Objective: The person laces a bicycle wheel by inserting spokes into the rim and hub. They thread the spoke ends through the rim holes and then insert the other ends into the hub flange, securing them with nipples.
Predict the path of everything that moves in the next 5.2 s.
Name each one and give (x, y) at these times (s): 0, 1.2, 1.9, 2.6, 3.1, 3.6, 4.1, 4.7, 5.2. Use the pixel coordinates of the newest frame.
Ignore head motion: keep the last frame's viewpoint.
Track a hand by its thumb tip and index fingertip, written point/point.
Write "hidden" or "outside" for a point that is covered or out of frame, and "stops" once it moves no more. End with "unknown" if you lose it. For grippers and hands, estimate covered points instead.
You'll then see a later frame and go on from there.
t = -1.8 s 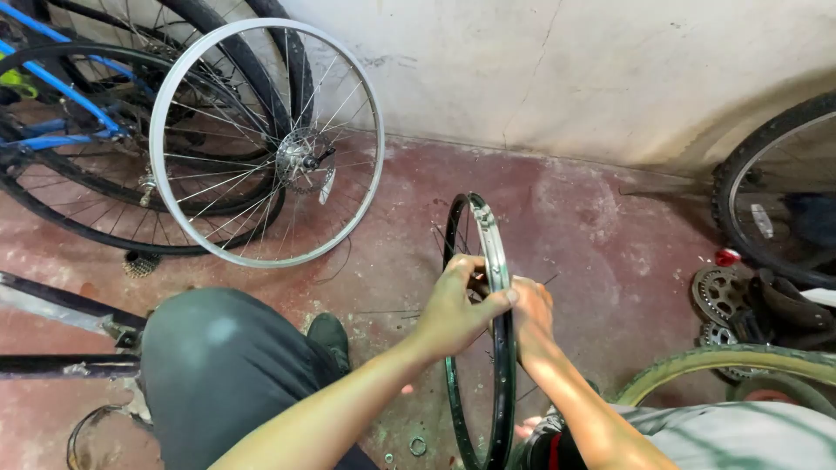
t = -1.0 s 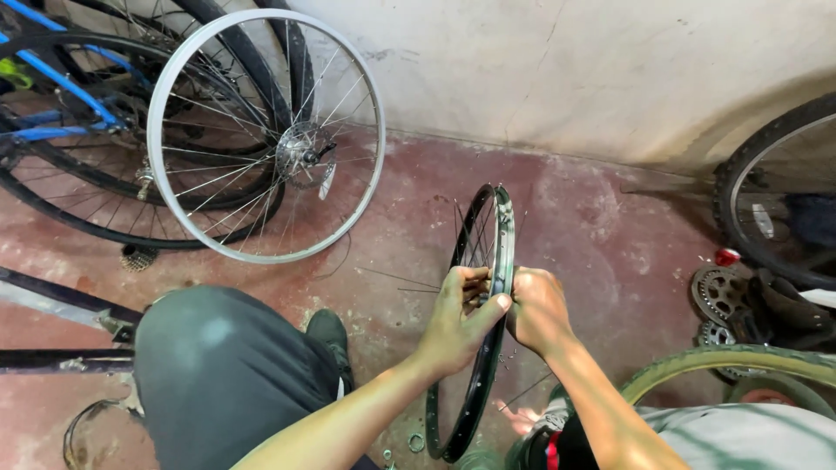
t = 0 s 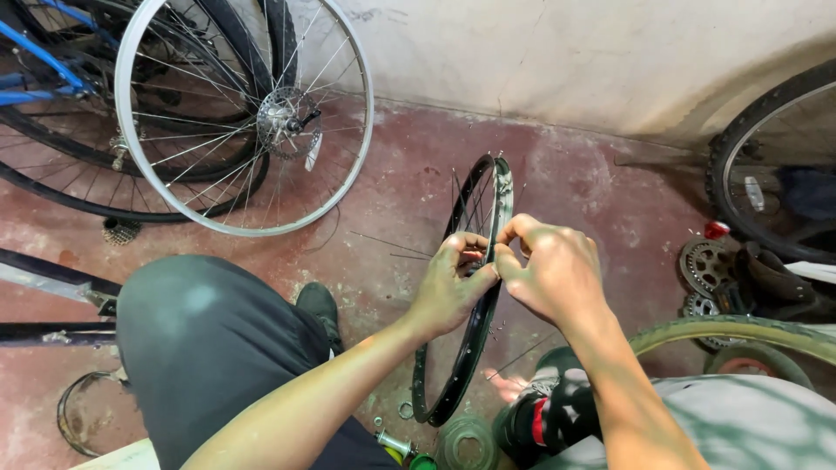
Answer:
black bicycle wheel rim with loose spokes: (465, 290) (467, 290) (465, 291) (465, 290) (465, 291) (466, 290) (466, 289) (477, 301) (470, 306)
left hand: (505, 266)/(492, 252) (507, 267)/(492, 250) (506, 268)/(492, 251) (503, 272)/(489, 251) (504, 271)/(488, 250) (505, 269)/(488, 250) (505, 268)/(485, 248) (521, 303)/(500, 272) (513, 303)/(488, 250)
right hand: (504, 254)/(508, 250) (508, 256)/(511, 258) (508, 258)/(510, 258) (508, 256)/(509, 257) (510, 256)/(510, 255) (508, 253)/(510, 256) (586, 192)/(570, 206) (530, 214)/(523, 211) (507, 243)/(516, 246)

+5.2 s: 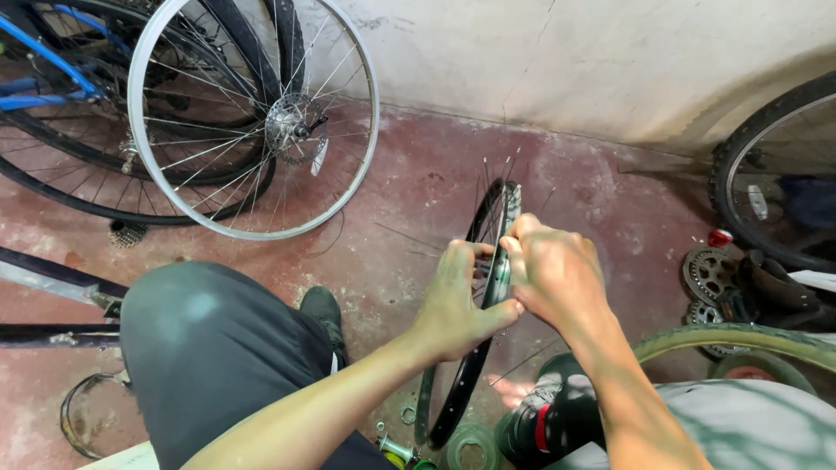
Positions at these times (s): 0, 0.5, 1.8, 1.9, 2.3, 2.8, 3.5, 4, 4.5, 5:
black bicycle wheel rim with loose spokes: (473, 311) (467, 301) (466, 292) (466, 292) (466, 294) (467, 294) (467, 295) (473, 286) (476, 278) (474, 278)
left hand: (516, 308)/(491, 254) (495, 286)/(484, 255) (497, 281)/(487, 277) (496, 279)/(487, 275) (498, 281)/(487, 278) (497, 280)/(488, 275) (502, 282)/(489, 276) (506, 281)/(491, 260) stops
right hand: (510, 248)/(519, 251) (491, 261)/(506, 259) (494, 257)/(511, 254) (497, 261)/(506, 251) (489, 260)/(506, 253) (494, 262)/(500, 253) (484, 261)/(498, 250) (547, 213)/(543, 219) (526, 328)/(532, 334) (538, 303)/(537, 304)

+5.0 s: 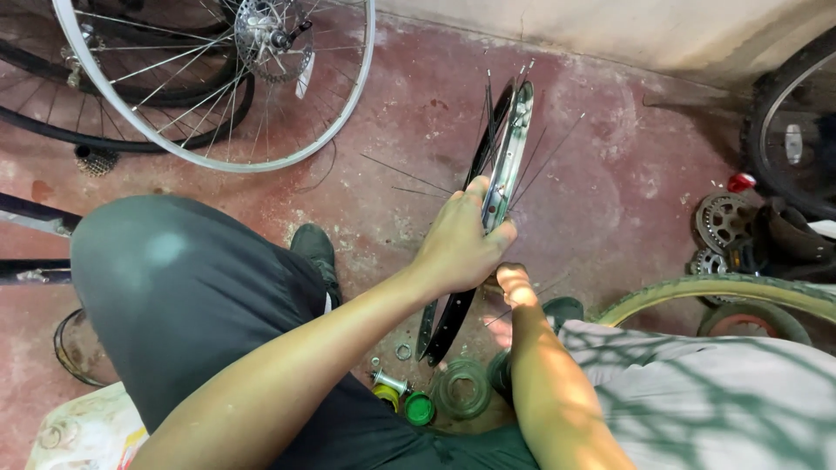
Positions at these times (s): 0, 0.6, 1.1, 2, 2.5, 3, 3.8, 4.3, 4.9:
black bicycle wheel rim with loose spokes: (477, 223) (473, 233) (470, 241) stops
right hand: (540, 251)/(538, 252) (545, 129)/(546, 136) (496, 202)/(505, 196) (499, 203)/(497, 191) (499, 205)/(498, 188) (502, 203)/(503, 185) (499, 204)/(503, 196) (499, 203)/(501, 193) (498, 201)/(507, 187)

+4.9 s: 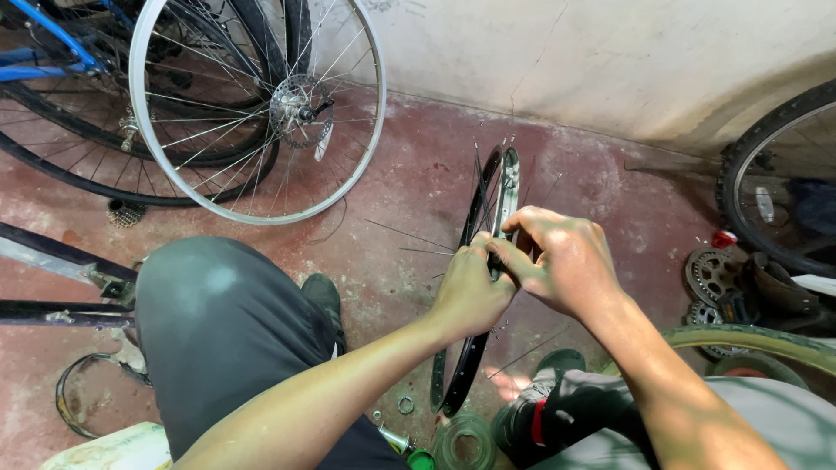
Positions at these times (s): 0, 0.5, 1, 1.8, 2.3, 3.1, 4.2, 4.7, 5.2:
left hand: (512, 271)/(501, 264) (511, 279)/(499, 266) (515, 291)/(502, 268) (505, 275)/(495, 241) (506, 278)/(499, 268) (512, 259)/(505, 269) (501, 274)/(497, 277) (503, 249)/(503, 266) (508, 267)/(502, 275)
right hand: (497, 244)/(505, 232) (526, 229)/(515, 222) (521, 201)/(525, 194) (499, 246)/(509, 245) (498, 239)/(524, 233) (502, 247)/(514, 240) (488, 249)/(506, 233) (493, 244)/(508, 243) (490, 247)/(518, 242)

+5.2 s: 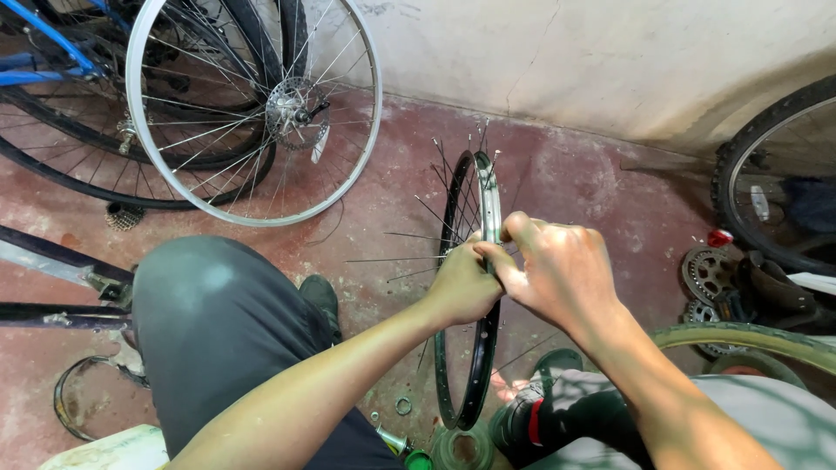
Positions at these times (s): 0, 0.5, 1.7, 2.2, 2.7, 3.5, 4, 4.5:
black bicycle wheel rim with loose spokes: (469, 290) (470, 289) (483, 304) (466, 271) (476, 277) (473, 289) stops
left hand: (505, 266)/(500, 275) (505, 265)/(498, 272) (534, 331)/(514, 295) (512, 269)/(493, 209) (500, 269)/(499, 216) (504, 255)/(509, 251) stops
right hand: (487, 247)/(515, 241) (492, 246)/(514, 239) (538, 194)/(537, 206) (514, 208)/(522, 223) (495, 239)/(503, 247) (495, 247)/(508, 254) (493, 249)/(503, 256) (493, 254)/(502, 253)

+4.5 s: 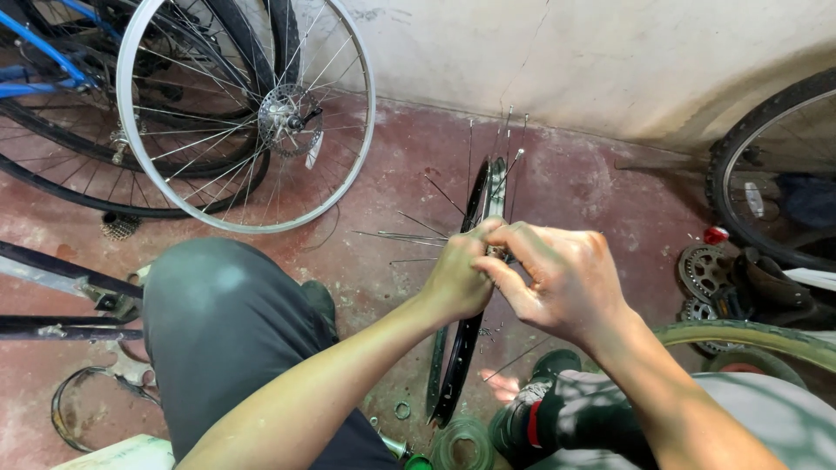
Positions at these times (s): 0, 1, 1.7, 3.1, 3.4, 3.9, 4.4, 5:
black bicycle wheel rim with loose spokes: (468, 291) (469, 290) (472, 290) (465, 284) (456, 219) (445, 234) stops
left hand: (496, 256)/(507, 254) (500, 250)/(504, 255) (508, 233)/(509, 255) (490, 255)/(484, 187) (494, 233)/(501, 220) (493, 228)/(484, 227) (494, 215)/(484, 222) (497, 213)/(487, 220)
right hand: (488, 255)/(496, 254) (494, 251)/(503, 253) (559, 222)/(549, 217) (488, 232)/(478, 243) (494, 235)/(481, 244) (480, 238)/(494, 231) (484, 243)/(495, 223) (493, 236)/(504, 236)

